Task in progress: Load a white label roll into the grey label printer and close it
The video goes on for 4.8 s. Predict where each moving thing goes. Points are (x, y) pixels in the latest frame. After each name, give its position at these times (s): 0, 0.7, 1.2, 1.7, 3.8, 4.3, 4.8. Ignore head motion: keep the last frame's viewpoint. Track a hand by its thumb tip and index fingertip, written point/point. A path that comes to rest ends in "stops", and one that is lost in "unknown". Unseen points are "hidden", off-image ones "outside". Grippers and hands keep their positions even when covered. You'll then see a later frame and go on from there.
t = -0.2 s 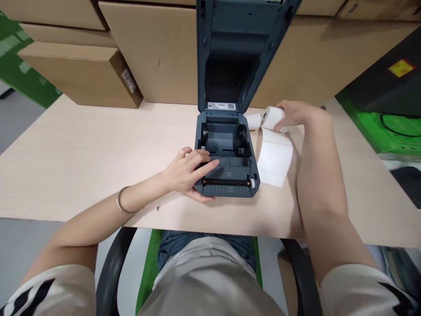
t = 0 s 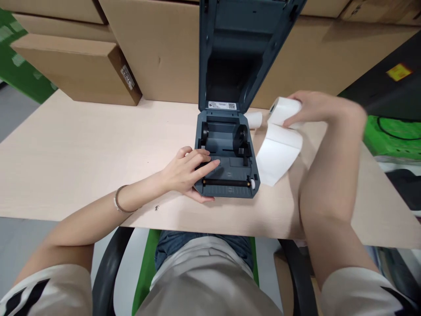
large white label roll: (284, 112) (228, 130) (222, 138) stops
grey label printer lid: (238, 48) (238, 48) (238, 48) (238, 48) hidden (246, 123) (233, 146)
left hand: (213, 202)/(224, 160) (214, 204)/(221, 162) (212, 205)/(213, 169) (211, 206)/(213, 167) (213, 188)/(218, 188) (216, 189)/(220, 175) (211, 193)/(212, 180)
right hand: (282, 121)/(286, 105) (234, 148)/(223, 123) (223, 153)/(216, 134) (232, 182)/(223, 173) unknown

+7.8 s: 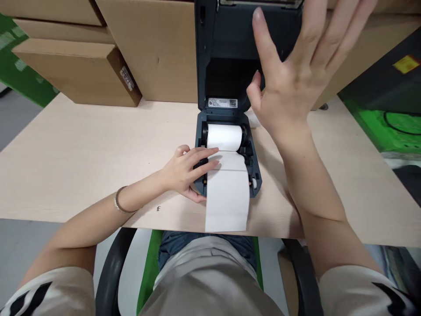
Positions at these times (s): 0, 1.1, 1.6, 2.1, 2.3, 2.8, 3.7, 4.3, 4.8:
large white label roll: (224, 137) (221, 134) (284, 99) (276, 115) (278, 119) stops
small white paper roll: (253, 119) (253, 119) (253, 119) (253, 119) (253, 119) (257, 112) (227, 135) (220, 140) (219, 143)
left hand: (207, 203)/(222, 160) (206, 205)/(220, 161) (209, 204)/(222, 156) (206, 204)/(218, 159) (208, 204)/(219, 158) (207, 203)/(218, 159) (209, 203)/(219, 158) (210, 203)/(208, 168) (209, 204)/(206, 170)

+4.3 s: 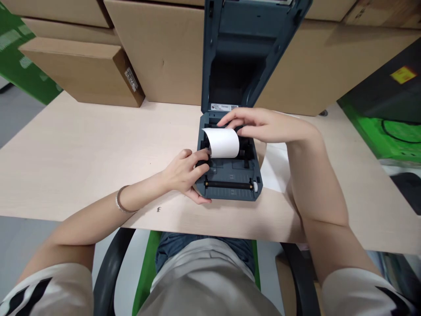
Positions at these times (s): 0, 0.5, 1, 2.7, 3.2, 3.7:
grey label printer lid: (243, 48) (243, 48) (243, 48) (243, 48) (237, 115) (233, 151)
left hand: (210, 205)/(210, 170) (210, 206)/(208, 172) (210, 208)/(208, 172) (214, 203)/(217, 205) (209, 201)/(220, 212) unknown
right hand: (236, 131)/(217, 129) (245, 165)/(241, 164) unknown

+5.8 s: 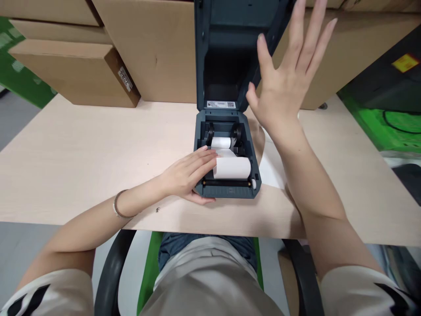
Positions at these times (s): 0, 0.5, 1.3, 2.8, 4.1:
large white label roll: (277, 120) (277, 120) (277, 120) (278, 118) (223, 138)
small white paper roll: (221, 143) (224, 146) (260, 116) hidden (255, 123)
left hand: (214, 204)/(222, 159) (213, 205)/(221, 168) (215, 204)/(218, 167) (215, 203)/(218, 166) (211, 206)/(207, 173)

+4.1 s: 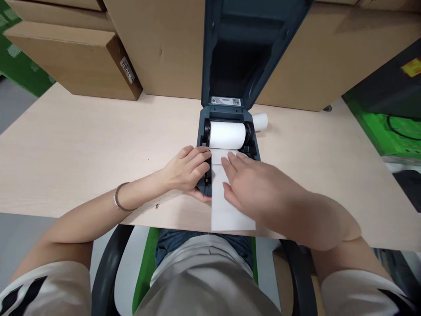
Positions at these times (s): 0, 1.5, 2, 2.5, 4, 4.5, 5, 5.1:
grey label printer lid: (245, 46) (247, 36) (247, 126) (237, 145) (232, 144) (242, 99) (256, 37) (248, 37)
left hand: (212, 205)/(209, 171) (209, 190)/(217, 198) unknown

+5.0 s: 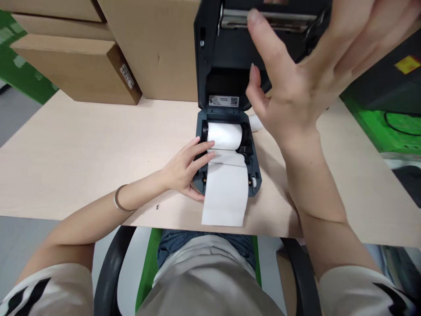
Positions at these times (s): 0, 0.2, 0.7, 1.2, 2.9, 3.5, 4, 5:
large white label roll: (224, 136) (224, 136) (224, 136) (221, 133) (289, 118) stops
small white paper roll: (255, 122) (255, 122) hidden hidden hidden (226, 133) (223, 143) (221, 141)
left hand: (205, 205)/(215, 154) (207, 204)/(215, 155) (207, 206)/(222, 156) (208, 203)/(220, 156) (210, 201)/(224, 155) (209, 201)/(223, 156) (211, 202)/(222, 156) (213, 202)/(215, 150)
right hand: (241, 79)/(252, 10) (242, 80)/(257, 6) (220, 115)/(217, 96) (223, 147)/(218, 125) unknown

